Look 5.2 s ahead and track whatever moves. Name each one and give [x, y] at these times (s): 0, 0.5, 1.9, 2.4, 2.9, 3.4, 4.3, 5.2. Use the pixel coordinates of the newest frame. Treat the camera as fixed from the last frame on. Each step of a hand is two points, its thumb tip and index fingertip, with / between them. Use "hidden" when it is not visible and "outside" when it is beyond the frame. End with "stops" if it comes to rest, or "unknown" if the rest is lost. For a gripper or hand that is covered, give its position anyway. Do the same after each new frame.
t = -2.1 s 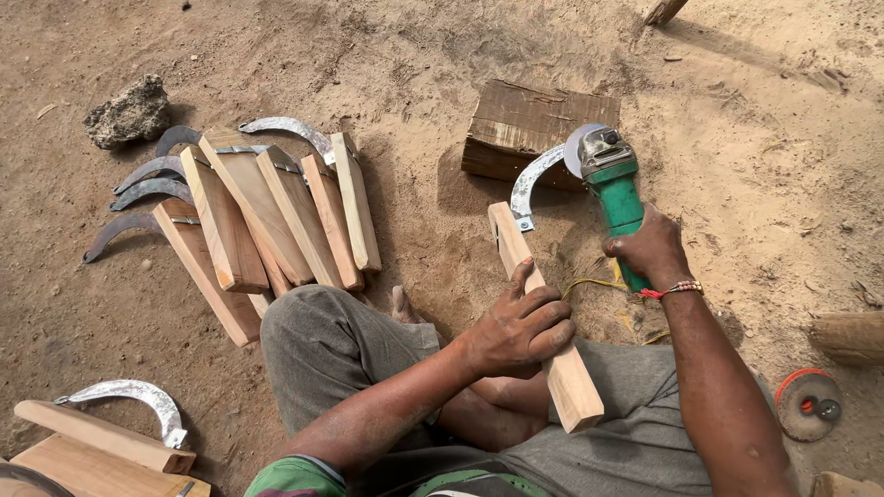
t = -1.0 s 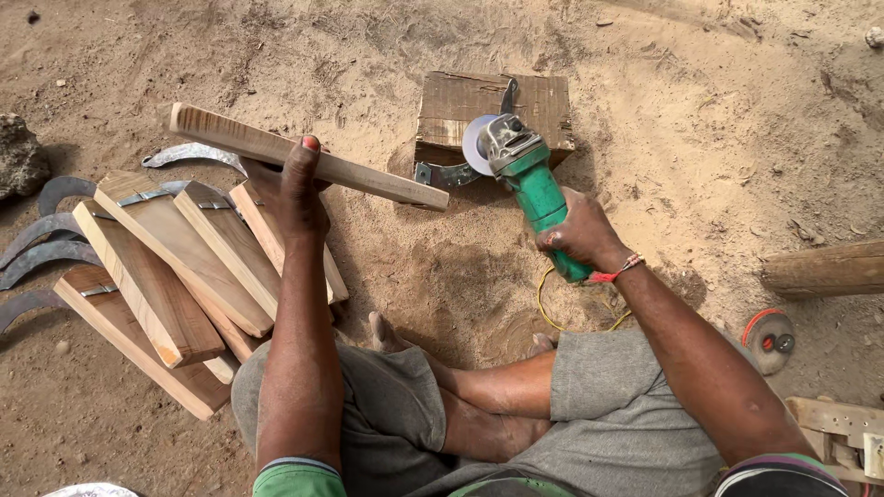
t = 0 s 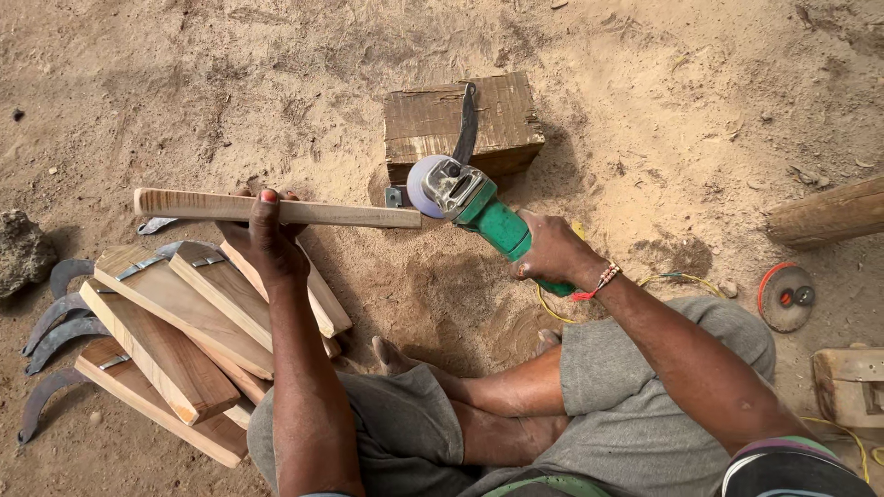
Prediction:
green angle grinder: [486, 217] [520, 125] [548, 167] [544, 156] [552, 146] [552, 148] [535, 165] [510, 180]
curved blade cutter with wooden base: [286, 211] [282, 210] [504, 328] [507, 328] [511, 329] [517, 329] [515, 334] [500, 338]
left hand: [268, 197]/[240, 191] [264, 196]/[234, 186] [530, 353]/[536, 344] [543, 368]/[552, 364] [553, 371]/[562, 366] [554, 370]/[566, 365] [552, 372]/[561, 365] [535, 371]/[543, 359]
right hand: [517, 269]/[522, 234] [543, 184]/[547, 144] [556, 225]/[570, 191] [560, 207]/[568, 151] [559, 205]/[576, 158] [565, 208]/[581, 162] [550, 226]/[560, 177] [537, 238]/[542, 193]

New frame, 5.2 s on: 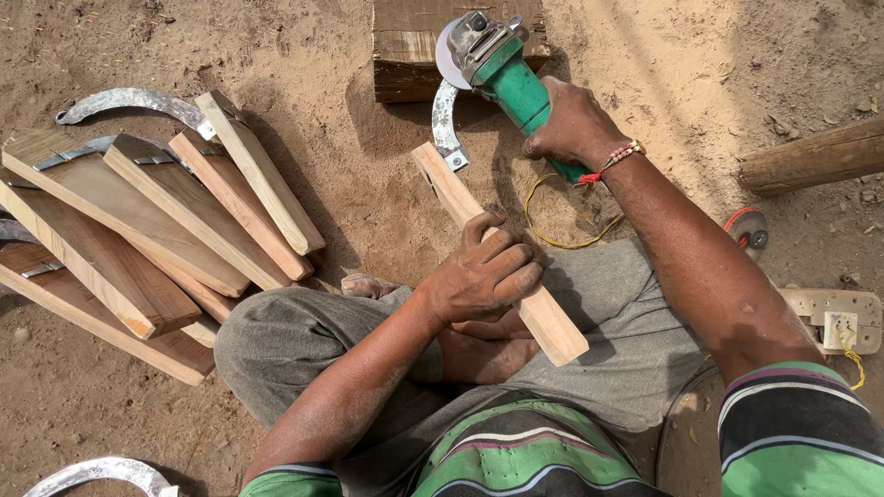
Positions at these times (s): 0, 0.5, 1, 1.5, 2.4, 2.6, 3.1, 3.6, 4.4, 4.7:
green angle grinder: [511, 86] [501, 110] [524, 72] [513, 97] [568, 44] [530, 32] [469, 147] [511, 22] [700, 60] [710, 52]
curved blade cutter with wooden base: [495, 248] [498, 253] [497, 251] [505, 247] [347, 143] [227, 96] [234, 102] [249, 86] outside outside
left hand: [527, 282]/[539, 269] [534, 281]/[538, 270] [527, 286]/[541, 269] [529, 273]/[549, 255] [431, 161]/[348, 96] [225, 76]/[169, 64] [217, 76]/[163, 62] [226, 64]/[175, 42] outside outside
right hand: [534, 153]/[543, 105] [529, 164]/[533, 113] [529, 150]/[550, 104] [529, 159]/[545, 120] [567, 110]/[582, 75] [537, 103]/[550, 69] [487, 202]/[492, 167] [520, 83]/[528, 41] [660, 109]/[665, 87] [667, 105]/[678, 79]

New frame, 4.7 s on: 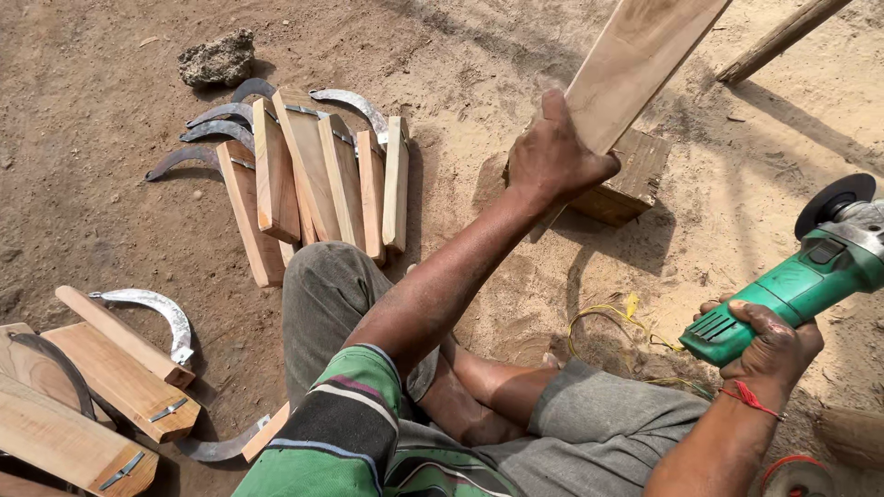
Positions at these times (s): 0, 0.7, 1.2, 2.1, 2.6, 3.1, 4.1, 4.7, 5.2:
green angle grinder: [798, 280] [803, 284] [808, 291] [779, 290] [734, 344] hidden [731, 339] [798, 303] [728, 275]
curved blade cutter with wooden base: [615, 90] [604, 106] [588, 180] [605, 160] [386, 113] [108, 339] [215, 316] stops
curved blade cutter with wooden base: [249, 214] [249, 214] [249, 214] [249, 214] [249, 214] [249, 214] hidden [518, 237] [520, 257]
left hand: [612, 134]/[569, 86] [620, 144]/[598, 58] [608, 208]/[598, 120] [615, 211]/[593, 139] [393, 146]/[371, 107] [214, 250]/[171, 240] unknown
right hand: [740, 305]/[761, 290] [743, 307]/[768, 290] [748, 310]/[774, 296] [736, 314]/[755, 304] [644, 314]/[646, 314] [399, 331]/[405, 331] [561, 309]/[560, 310] [746, 324]/[766, 312] [686, 306]/[701, 288]

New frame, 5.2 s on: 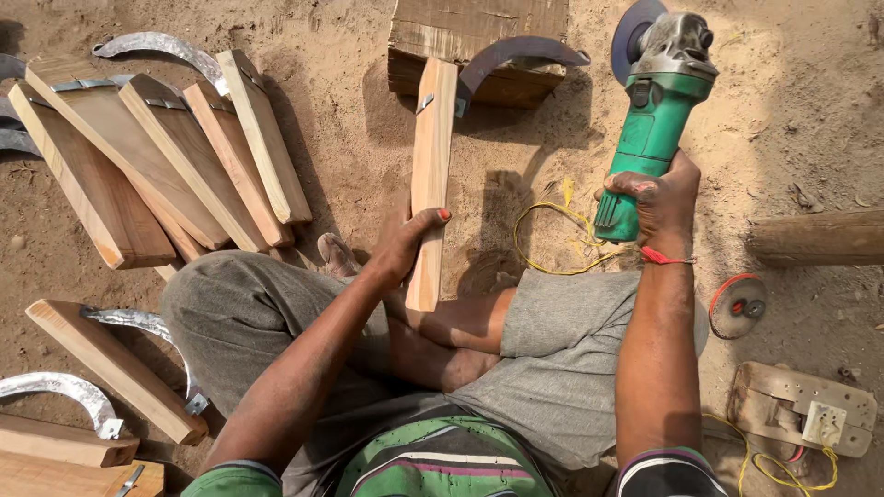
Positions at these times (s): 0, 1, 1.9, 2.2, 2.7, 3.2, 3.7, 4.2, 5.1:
green angle grinder: [653, 127] [611, 86] [615, 91] [595, 108] [581, 115] [568, 115] [554, 115] [543, 76] [551, 98]
curved blade cutter with wooden base: [432, 182] [486, 153] [500, 158] [484, 174] [470, 175] [467, 175] [460, 174] [442, 165] [435, 156]
left hand: [440, 212]/[432, 205] [505, 173]/[512, 178] [520, 174]/[514, 180] [499, 194]/[498, 197] [478, 187]/[483, 192] [476, 188]/[474, 193] [470, 181]/[473, 186] [466, 191]/[444, 182] [426, 211]/[414, 203]
right hand: [619, 175]/[629, 149] [613, 144]/[628, 116] [602, 146]/[626, 111] [583, 161]/[607, 117] [567, 175]/[592, 133] [560, 178]/[587, 131] [552, 168]/[576, 116] [536, 139]/[566, 86] [546, 162]/[569, 122]

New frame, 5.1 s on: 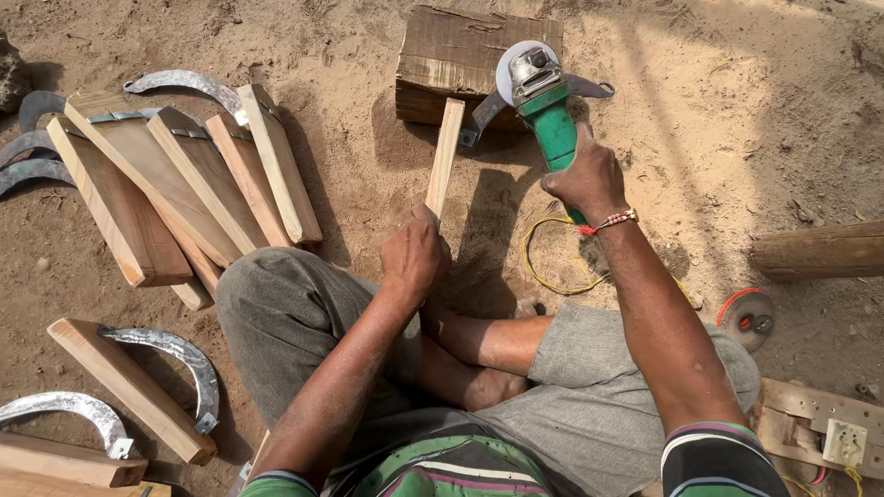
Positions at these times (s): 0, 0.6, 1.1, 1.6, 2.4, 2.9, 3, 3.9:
green angle grinder: [550, 124] [557, 145] [555, 141] [551, 149] [543, 118] [542, 117] [543, 122] [555, 136]
left hand: [433, 232]/[420, 224] [561, 176]/[535, 183] [580, 156]/[578, 171] [575, 164]/[576, 173] [564, 130]/[574, 152] [562, 119]/[572, 138] [567, 130]/[572, 156] [587, 153]/[581, 162]
right hand: [547, 184]/[568, 146] [549, 193]/[576, 163] [558, 219]/[585, 141] [562, 222]/[581, 144] [553, 200]/[571, 113] [547, 197]/[568, 128] [550, 200]/[571, 141] [561, 205]/[587, 145]

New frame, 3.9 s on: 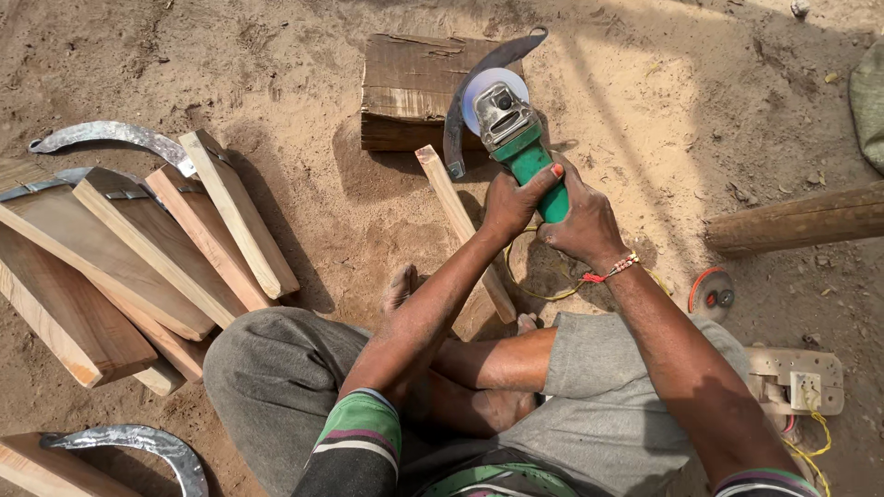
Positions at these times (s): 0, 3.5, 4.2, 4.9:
green angle grinder: [525, 152] [572, 196] [558, 149] [533, 157]
curved blade cutter with wooden base: [464, 231] [496, 260] [502, 293] [488, 283]
left hand: [561, 167]/[552, 174] [531, 271]/[486, 262] [537, 299]/[498, 291] [513, 285]/[487, 275]
right hand: [539, 219]/[556, 158] [545, 181]/[556, 155] [543, 201]/[563, 148] [527, 211]/[544, 164]

